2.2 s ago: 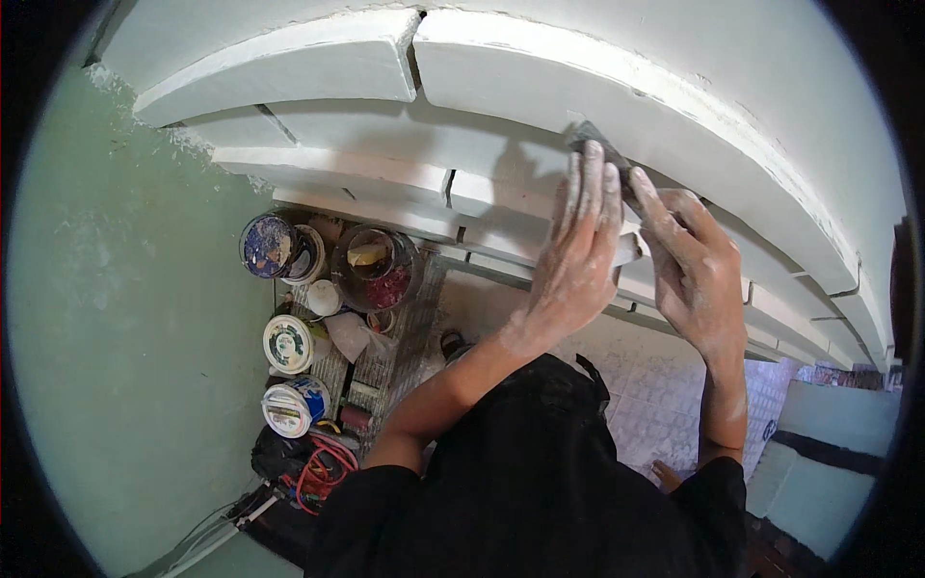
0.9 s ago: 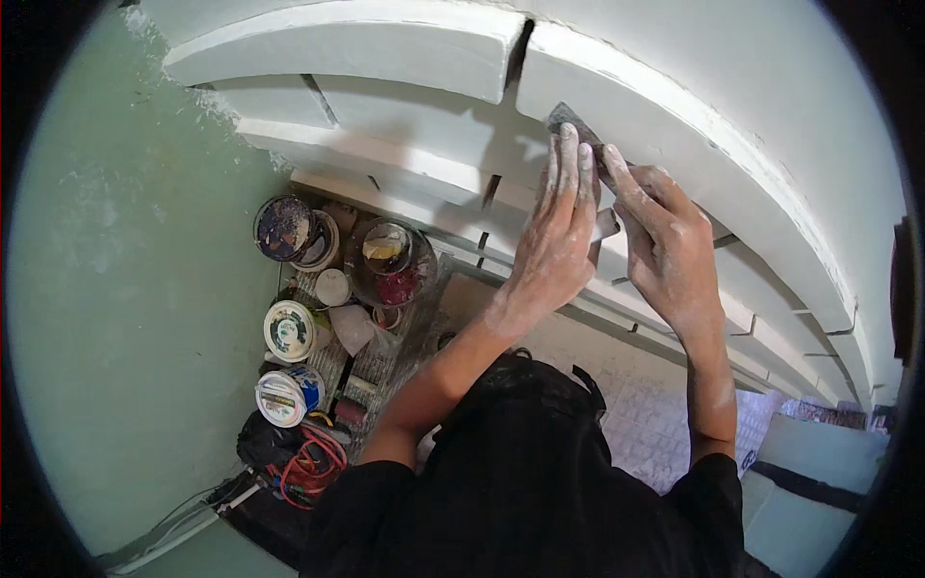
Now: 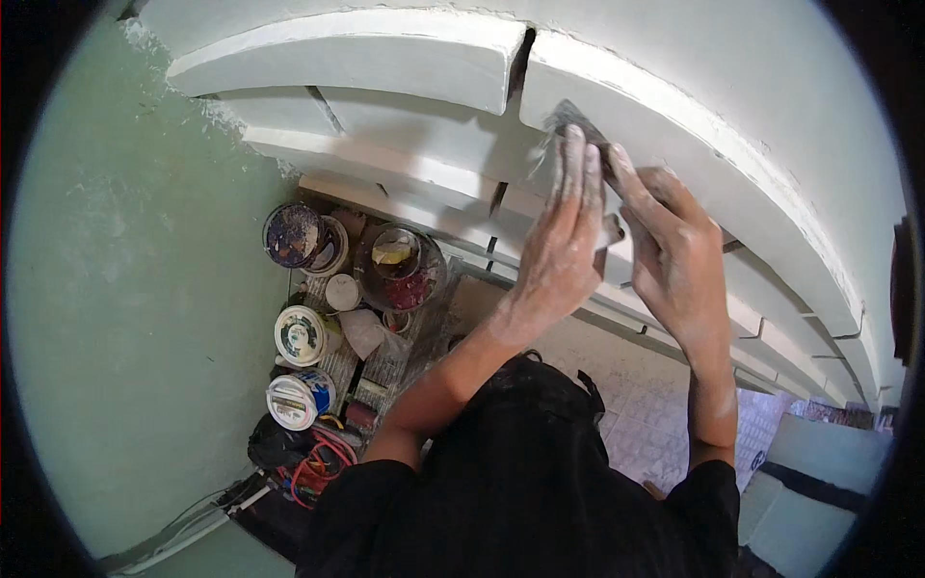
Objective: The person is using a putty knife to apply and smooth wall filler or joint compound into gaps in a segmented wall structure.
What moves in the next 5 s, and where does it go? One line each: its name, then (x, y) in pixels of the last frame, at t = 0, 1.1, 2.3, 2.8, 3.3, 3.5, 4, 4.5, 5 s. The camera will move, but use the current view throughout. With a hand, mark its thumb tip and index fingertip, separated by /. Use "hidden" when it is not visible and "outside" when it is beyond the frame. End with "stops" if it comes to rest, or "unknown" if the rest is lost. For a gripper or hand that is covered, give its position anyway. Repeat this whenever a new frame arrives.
metal putty knife: (601, 150) (615, 146) (613, 305) (618, 332) (623, 351) (612, 354) (637, 360) (704, 343) (771, 152)
small white rag: (611, 231) (622, 255) (523, 134) (511, 150) (539, 88) (663, 161) (614, 284) (564, 302) (756, 235)
left hand: (600, 218)/(588, 143) (611, 234)/(609, 161) (545, 121)/(523, 137) (513, 138)/(508, 156) (550, 77)/(550, 85) (630, 139)/(639, 138) (622, 278)/(619, 264) (580, 307)/(578, 294) (743, 222)/(765, 142)
right hand: (631, 241)/(615, 152) (653, 245)/(628, 152) (624, 334)/(622, 299) (627, 362)/(624, 328) (631, 379)/(632, 346) (618, 380)/(620, 349) (623, 384)/(645, 349) (680, 384)/(718, 337) (794, 237)/(793, 186)

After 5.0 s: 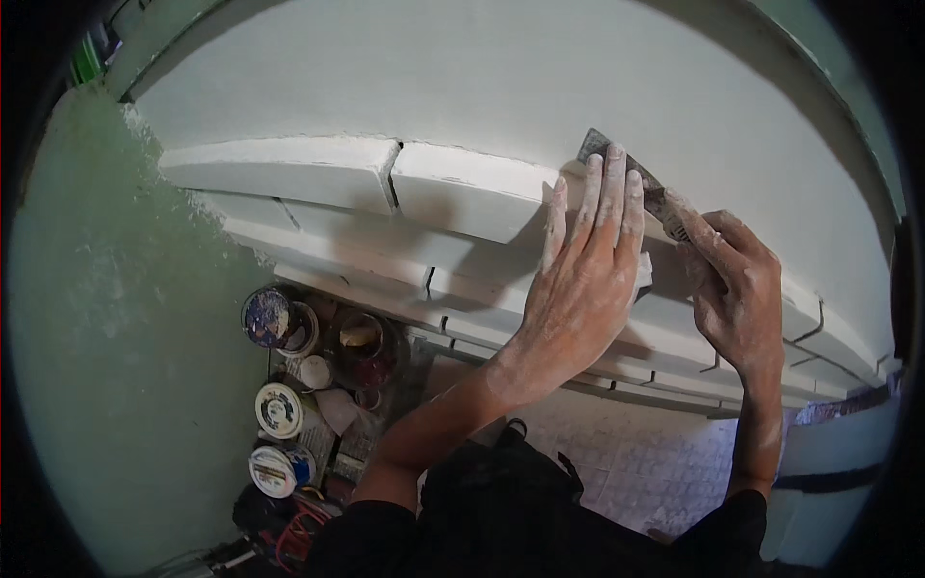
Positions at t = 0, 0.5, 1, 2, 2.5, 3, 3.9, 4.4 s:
metal putty knife: (645, 185) (615, 175) (618, 186) (600, 166) (553, 152) (499, 136) (671, 166) (664, 154)
small white rag: (643, 270) (616, 263) (607, 284) (591, 259) (545, 245) (497, 223) (640, 262) (641, 245)
left hand: (634, 262)/(631, 178) (602, 254)/(594, 171) (599, 269)/(592, 180) (580, 251)/(569, 165) (544, 237)/(525, 156) (487, 226)/(472, 130) (629, 256)/(627, 159) (630, 255)/(624, 143)
right hand: (691, 260)/(672, 210) (665, 251)/(640, 188) (668, 267)/(645, 195) (648, 229)/(622, 170) (612, 219)/(573, 154) (557, 197)/(520, 139) (716, 227)/(703, 186) (705, 215)/(693, 178)

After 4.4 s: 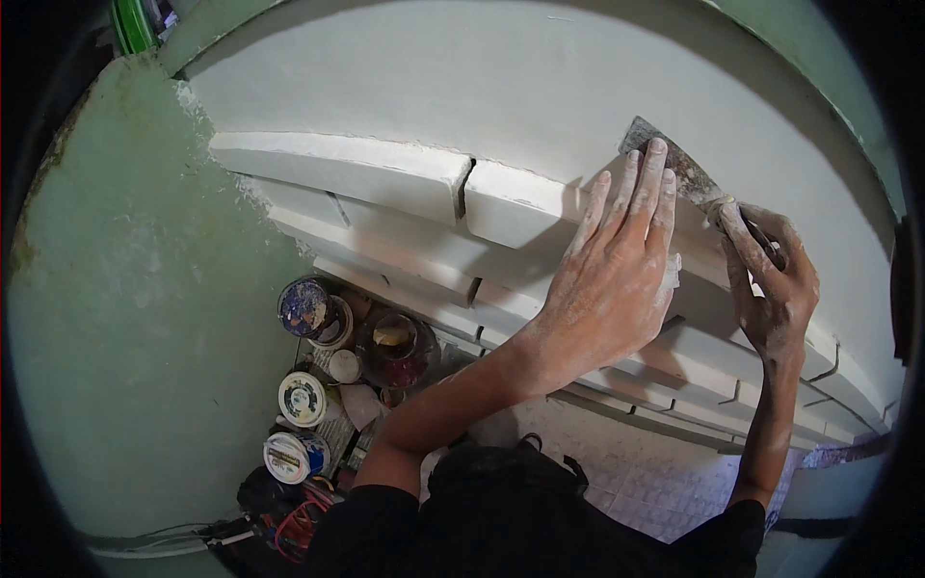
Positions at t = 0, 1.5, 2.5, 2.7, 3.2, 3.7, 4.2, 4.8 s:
metal putty knife: (699, 186) (673, 202) (582, 130) (540, 118) (643, 152) (745, 162) (593, 84) (675, 131)
small white rag: (672, 272) (646, 296) (572, 225) (533, 207) (627, 266) (710, 260) (563, 185) (633, 229)
left hand: (661, 280)/(664, 173) (642, 280)/(638, 195) (570, 217)/(550, 130) (526, 196)/(500, 121) (617, 243)/(610, 155) (700, 247)/(713, 158) (558, 173)/(558, 87) (622, 208)/(618, 107)
right hand: (733, 248)/(724, 212) (711, 262)/(696, 222) (636, 192)/(605, 144) (604, 173)/(561, 130) (688, 220)/(668, 170) (778, 226)/(774, 185) (666, 149)/(623, 96) (717, 190)/(698, 146)

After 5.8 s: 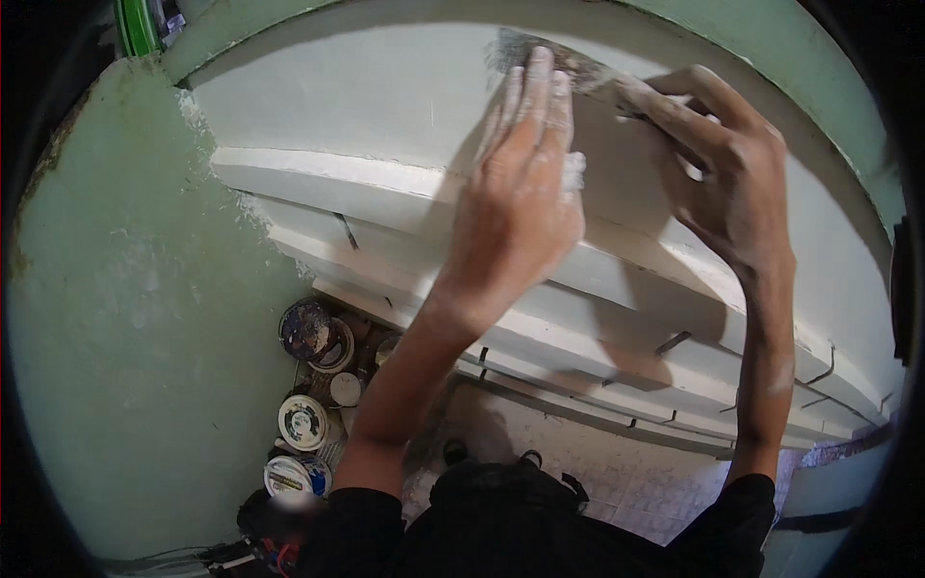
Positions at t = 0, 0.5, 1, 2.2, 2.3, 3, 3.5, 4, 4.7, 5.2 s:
metal putty knife: (597, 81) (691, 202) (697, 216) (712, 221) (730, 218) (583, 130) (463, 103) (533, 141) (631, 96) (412, 65)
small white rag: (574, 172) (655, 303) (673, 304) (675, 305) (703, 302) (550, 210) (446, 176) (513, 236) (601, 192) (399, 146)
left hand: (563, 164)/(553, 82) (646, 287)/(651, 206) (666, 298)/(665, 213) (653, 291)/(676, 214) (681, 291)/(707, 215) (538, 198)/(544, 128) (438, 174)/(437, 104) (503, 216)/(493, 139) (576, 187)/(584, 93) (389, 141)/(389, 75)
right hand: (664, 135)/(625, 86) (724, 251)/(715, 212) (724, 261)/(719, 231) (732, 273)/(728, 234) (754, 272)/(753, 239) (634, 187)/(602, 138) (511, 142)/(481, 112) (579, 199)/(545, 145) (683, 153)/(660, 105) (460, 94)/(426, 70)

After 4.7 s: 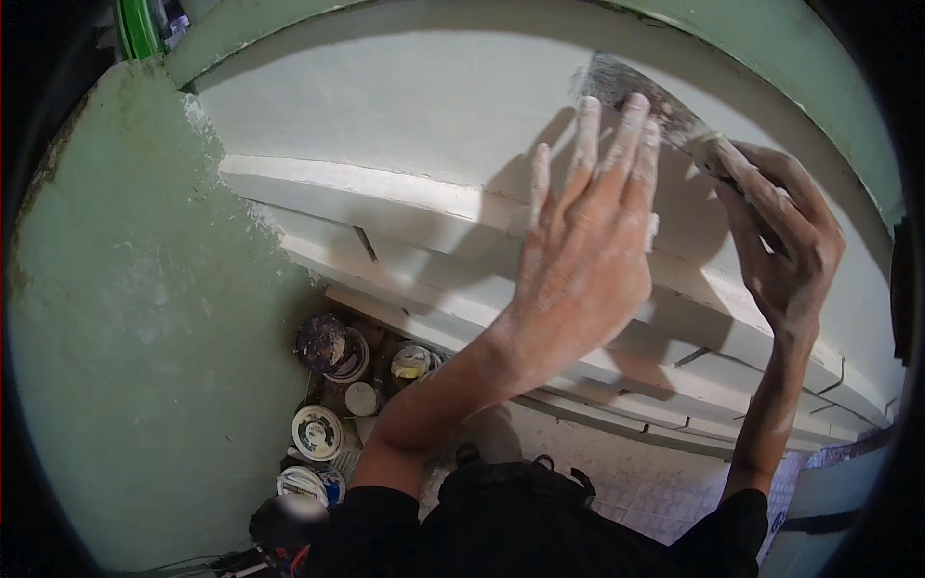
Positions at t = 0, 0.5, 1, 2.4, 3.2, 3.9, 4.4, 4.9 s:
metal putty knife: (688, 133) (459, 79) (753, 217) (601, 58) (808, 237) (599, 107) (694, 206) (653, 172)
small white rag: (652, 227) (440, 165) (702, 316) (579, 163) (768, 320) (586, 209) (659, 309) (637, 275)
left hand: (625, 219)/(642, 125) (428, 158)/(430, 87) (694, 299)/(725, 221) (557, 158)/(585, 67) (751, 305)/(781, 238) (571, 196)/(572, 106) (640, 288)/(666, 208) (621, 262)/(636, 174)
right hand: (730, 192)/(718, 148) (513, 115)/(477, 87) (772, 269)/(780, 235) (667, 108)/(636, 63) (817, 284)/(828, 262) (658, 161)/(627, 115) (725, 262)/(724, 229) (688, 232)/(680, 192)

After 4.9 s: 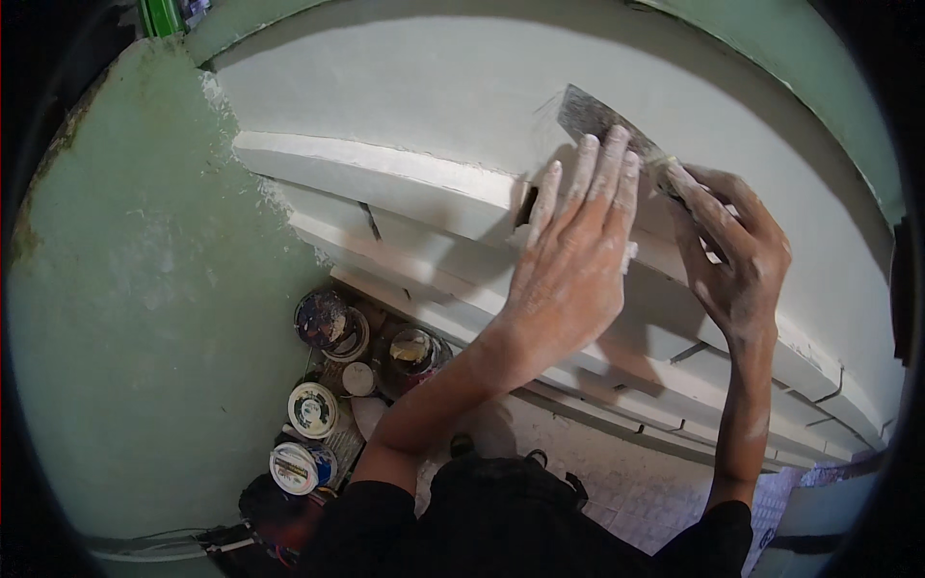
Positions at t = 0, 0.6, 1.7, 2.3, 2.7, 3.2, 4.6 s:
metal putty knife: (646, 155) (465, 94) (528, 150) (608, 199) (589, 161) (442, 111) (362, 63)
small white rag: (629, 256) (458, 174) (521, 230) (592, 293) (576, 248) (439, 183) (367, 132)
left hand: (614, 244)/(629, 156) (458, 175)/(452, 101) (510, 228)/(506, 150) (585, 277)/(588, 197) (568, 241)/(571, 160) (430, 175)/(430, 113) (363, 133)/(354, 64)
right hand: (681, 216)/(672, 173) (511, 138)/(481, 100) (566, 196)/(545, 162) (635, 251)/(620, 207) (619, 212)/(605, 174) (474, 152)/(455, 121) (383, 96)/(386, 85)

